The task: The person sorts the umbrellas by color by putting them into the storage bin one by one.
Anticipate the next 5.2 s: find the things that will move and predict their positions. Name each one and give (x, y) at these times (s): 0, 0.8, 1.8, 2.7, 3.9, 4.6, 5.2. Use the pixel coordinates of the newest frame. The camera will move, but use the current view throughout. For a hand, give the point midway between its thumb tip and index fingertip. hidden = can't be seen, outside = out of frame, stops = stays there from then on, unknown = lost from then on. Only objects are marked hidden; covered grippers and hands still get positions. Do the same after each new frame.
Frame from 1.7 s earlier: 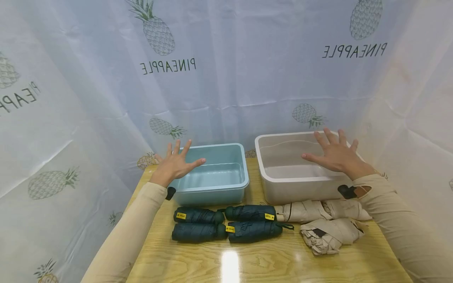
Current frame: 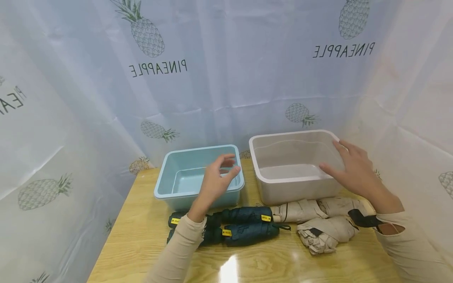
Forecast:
beige folded umbrella: (343, 207) (343, 207) (343, 207) (346, 207) (345, 205) (348, 203) (347, 198)
left hand: (238, 163) (260, 182) (259, 169) stops
right hand: (330, 153) (366, 176) (367, 202) (366, 200) (367, 194) (373, 190) (377, 186)

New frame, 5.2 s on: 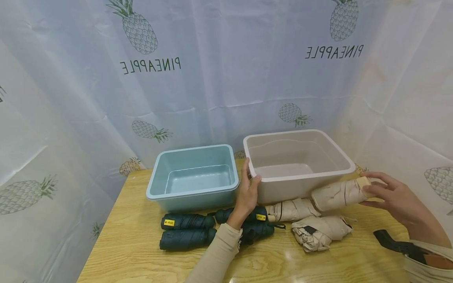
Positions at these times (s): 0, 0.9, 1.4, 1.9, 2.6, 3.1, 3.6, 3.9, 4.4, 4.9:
beige folded umbrella: (340, 194) (339, 187) (334, 181) (324, 169) (309, 154) (297, 148) (286, 147) (282, 149) (274, 150) (271, 153)
right hand: (367, 183) (369, 175) (365, 167) (354, 157) (335, 143) (317, 135) (303, 132) (295, 134) (285, 134) (281, 139)

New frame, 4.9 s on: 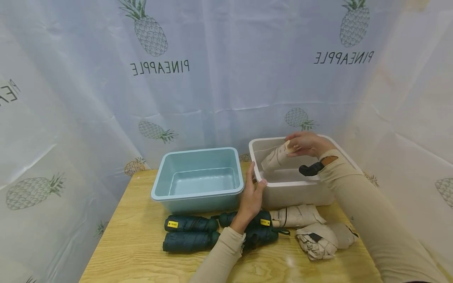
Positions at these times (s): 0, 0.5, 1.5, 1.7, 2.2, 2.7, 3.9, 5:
beige folded umbrella: (278, 157) (276, 163) (283, 175) stops
right hand: (288, 143) (285, 151) (290, 146) (288, 144) (307, 155) (341, 184) (319, 215) (313, 217)

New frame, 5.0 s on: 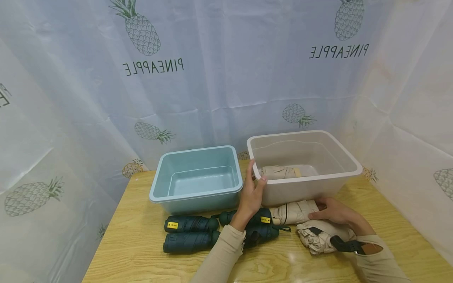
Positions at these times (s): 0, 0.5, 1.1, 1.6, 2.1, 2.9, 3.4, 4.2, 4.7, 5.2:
beige folded umbrella with black trim: (296, 212) (296, 211) (296, 210) (298, 209) (301, 211) (310, 207) (315, 199) (324, 184) (321, 169) (312, 158)
right hand: (312, 212) (312, 211) (313, 206) (315, 202) (316, 202) (328, 199) (336, 190) (351, 170) (350, 157) (339, 148)

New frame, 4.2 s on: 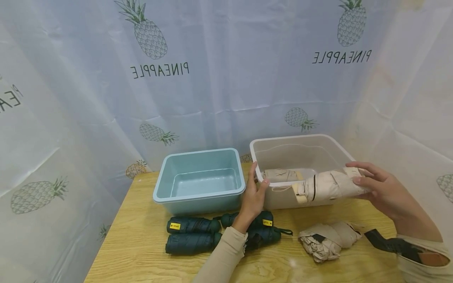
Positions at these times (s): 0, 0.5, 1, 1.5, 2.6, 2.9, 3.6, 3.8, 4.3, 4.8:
beige folded umbrella with black trim: (327, 186) (324, 172) (315, 161) (305, 155) (290, 152) (287, 158) (285, 163) (285, 164) (285, 165) (288, 168)
right hand: (355, 174) (353, 161) (342, 152) (328, 145) (305, 144) (300, 148) (296, 154) (297, 154) stops

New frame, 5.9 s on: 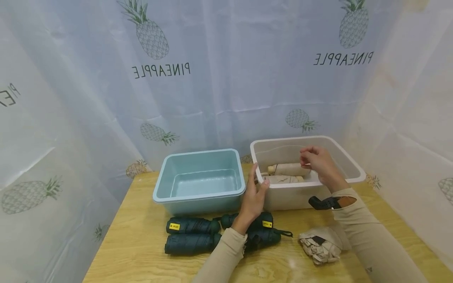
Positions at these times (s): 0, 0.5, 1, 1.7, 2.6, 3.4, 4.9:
loosely rolled beige umbrella: (325, 244) (325, 244) (325, 244) (325, 244) (329, 243) (327, 237) (327, 225)
right hand: (303, 152) (313, 145) (336, 158) (354, 210) (349, 235) (347, 227) (348, 219)

